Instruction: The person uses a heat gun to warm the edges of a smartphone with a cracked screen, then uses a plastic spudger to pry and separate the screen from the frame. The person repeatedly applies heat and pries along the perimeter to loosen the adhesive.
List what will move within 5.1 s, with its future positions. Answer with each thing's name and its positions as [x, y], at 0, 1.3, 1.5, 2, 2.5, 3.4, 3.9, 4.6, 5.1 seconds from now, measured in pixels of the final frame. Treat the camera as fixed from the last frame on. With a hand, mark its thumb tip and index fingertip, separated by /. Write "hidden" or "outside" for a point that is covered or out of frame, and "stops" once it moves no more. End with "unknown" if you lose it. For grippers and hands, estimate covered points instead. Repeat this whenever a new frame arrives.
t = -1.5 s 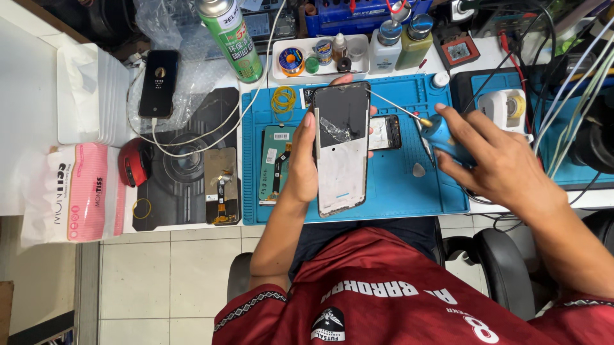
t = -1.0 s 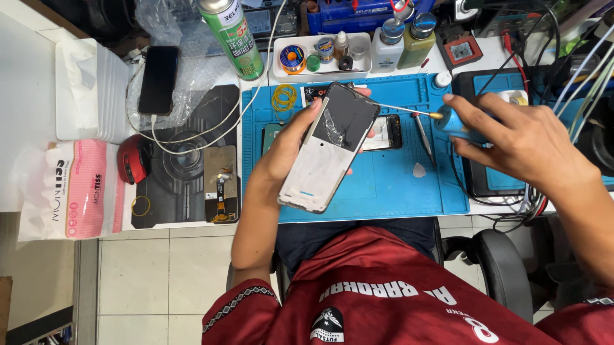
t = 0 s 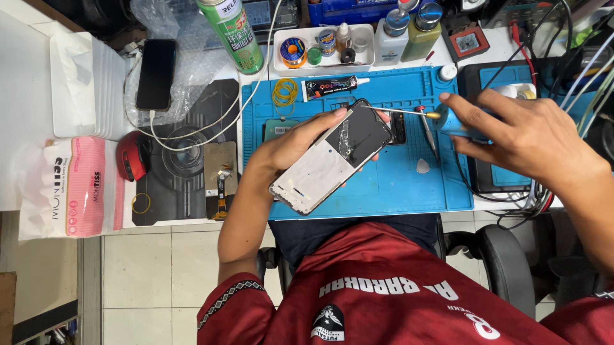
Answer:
silver and black phone frame: [331, 156] [315, 156] [316, 155] [323, 154] [329, 157] [320, 151] [324, 151] [323, 150] [338, 156]
blue rotary tool with thin metal rod: [459, 121] [462, 118] [462, 117] [448, 116] [441, 112] [466, 117] [451, 116] [465, 121] [453, 127]
left hand: [343, 109]/[379, 126] [368, 124]/[374, 167] [370, 108]/[374, 167] [375, 99]/[380, 169] [377, 92]/[384, 171] [370, 95]/[386, 163] [373, 91]/[388, 165] [370, 87]/[388, 166] [378, 82]/[398, 173]
right hand: [457, 141]/[446, 95] [469, 136]/[437, 103] [466, 136]/[436, 102] [452, 137]/[422, 104] [444, 133]/[416, 99] [467, 139]/[446, 98] [455, 136]/[432, 98] [463, 143]/[444, 100] [432, 149]/[430, 104]

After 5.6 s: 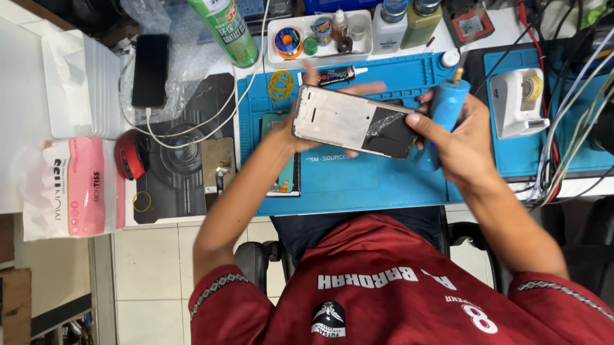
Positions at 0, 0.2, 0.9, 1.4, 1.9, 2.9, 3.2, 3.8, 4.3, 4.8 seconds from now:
silver and black phone frame: [357, 123] [356, 84] [312, 90] [322, 97] [331, 98] [338, 103] [345, 105] [353, 112] [348, 108] [347, 109]
blue rotary tool with thin metal rod: [442, 125] [426, 135] [407, 170] [403, 164] [413, 158] [400, 161] [402, 153] [409, 138] [403, 154] [404, 154]
left hand: [301, 60]/[382, 87] [262, 91]/[341, 61] [269, 104]/[313, 57] [282, 107]/[328, 64] [296, 103]/[342, 77] [309, 111]/[347, 76] [317, 112]/[353, 80] [327, 115]/[365, 89] [320, 113]/[358, 85] [319, 116]/[356, 86]
right hand: [408, 119]/[419, 103] [404, 115]/[419, 109] [394, 175]/[409, 133] [395, 173]/[406, 130] [400, 168]/[414, 125] [390, 169]/[404, 126] [392, 162]/[407, 117] [397, 145]/[415, 98] [394, 163]/[410, 117] [395, 161]/[409, 118]

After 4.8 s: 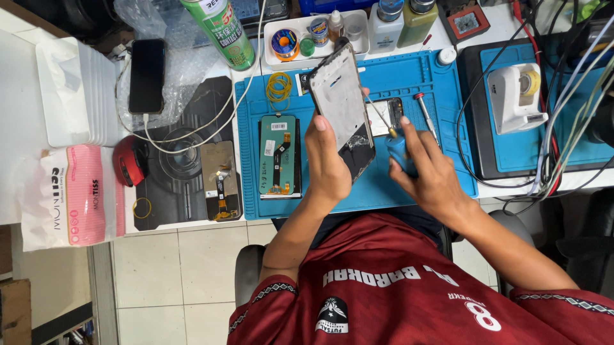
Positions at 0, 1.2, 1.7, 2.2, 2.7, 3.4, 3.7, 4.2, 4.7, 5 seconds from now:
silver and black phone frame: [342, 112] [336, 111] [344, 114] [341, 114] [345, 117] [337, 117] [337, 118] [341, 122] [339, 121] [343, 125]
blue rotary tool with thin metal rod: [401, 154] [400, 166] [395, 165] [390, 178] [391, 165] [406, 166] [398, 172] [397, 164] [394, 172] [398, 162]
left hand: [315, 120]/[351, 88] [306, 124]/[343, 86] [320, 130]/[347, 86] [320, 136]/[344, 88] [324, 136]/[353, 93] [312, 137]/[344, 97] [311, 135]/[345, 98] [316, 136]/[351, 100] [315, 136]/[349, 99] [319, 137]/[354, 104]
right hand: [392, 162]/[405, 118] [390, 174]/[401, 132] [384, 174]/[400, 130] [380, 184]/[395, 142] [379, 173]/[396, 128] [390, 167]/[406, 128] [386, 177]/[398, 137] [386, 171]/[399, 130] [384, 177]/[398, 136] [387, 170]/[400, 128]

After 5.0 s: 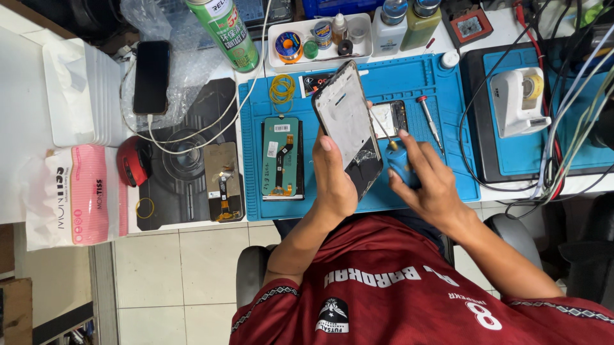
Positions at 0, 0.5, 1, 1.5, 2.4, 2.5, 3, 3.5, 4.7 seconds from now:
silver and black phone frame: [347, 127] [347, 142] [348, 159] [349, 173] [335, 168] [337, 174] [330, 162] [334, 166] [325, 163]
blue rotary tool with thin metal rod: [401, 165] [431, 137] [447, 132] [445, 121] [450, 134] [452, 127] [450, 144] [445, 135] [449, 130]
left hand: [323, 139]/[358, 107] [316, 125]/[363, 116] [325, 128]/[369, 134] [337, 136]/[374, 152] [327, 135]/[361, 151] [329, 137]/[363, 155] [318, 129]/[355, 143] [327, 132]/[361, 147] [329, 128]/[351, 162]
right hand: [390, 172]/[403, 131] [415, 149]/[418, 109] [435, 147]/[423, 115] [434, 143]/[420, 111] [442, 150]/[425, 119] [444, 148]/[429, 116] [442, 158]/[428, 128] [435, 155]/[420, 122] [446, 148]/[424, 120]

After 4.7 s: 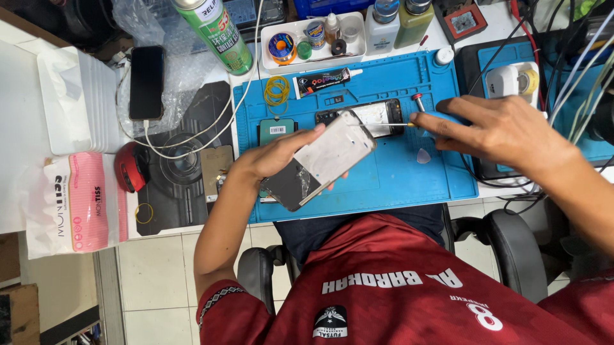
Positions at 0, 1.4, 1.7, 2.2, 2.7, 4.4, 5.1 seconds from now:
silver and black phone frame: [319, 161] [322, 160] [317, 150] [326, 158] [356, 177] [371, 144] [314, 118]
blue rotary tool with thin metal rod: [442, 125] [445, 129] [448, 136] [450, 136] [451, 134] [433, 28] [435, 158]
left hand: [322, 126]/[345, 160] [321, 123]/[348, 159] [309, 114]/[346, 135] [322, 122]/[350, 150] [375, 157]/[379, 146] [357, 177]/[332, 104] [272, 145]/[299, 69]
right hand: [441, 143]/[417, 115] [432, 148]/[419, 117] [437, 151]/[424, 122] [435, 150]/[430, 117] [438, 147]/[433, 108] [448, 9]/[448, 15] [427, 171]/[446, 116]

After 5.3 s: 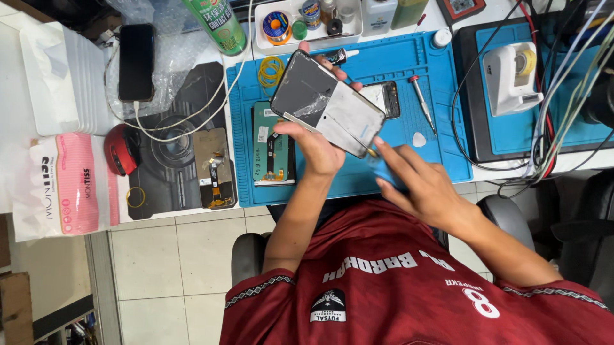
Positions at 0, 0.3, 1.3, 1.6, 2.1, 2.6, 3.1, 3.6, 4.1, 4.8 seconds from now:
silver and black phone frame: [327, 103] [334, 107] [326, 120] [331, 124] [325, 122] [332, 124] [334, 123] [330, 127] stops
blue rotary tool with thin metal rod: [387, 170] [381, 166] [441, 10] [440, 1] [439, 1] outside stops
left hand: [270, 131]/[305, 53] [278, 135]/[320, 59] [266, 114]/[287, 61] [278, 101]/[309, 58] [273, 102]/[305, 59] [281, 100]/[313, 61] [284, 101]/[316, 61] [278, 106]/[307, 66] [279, 108]/[308, 68] [285, 107]/[315, 70]
right hand: [381, 184]/[382, 136] [373, 180]/[376, 133] outside outside [439, 3]/outside [445, 267]/[458, 250] [460, 306]/[474, 327] outside outside [403, 15]/outside

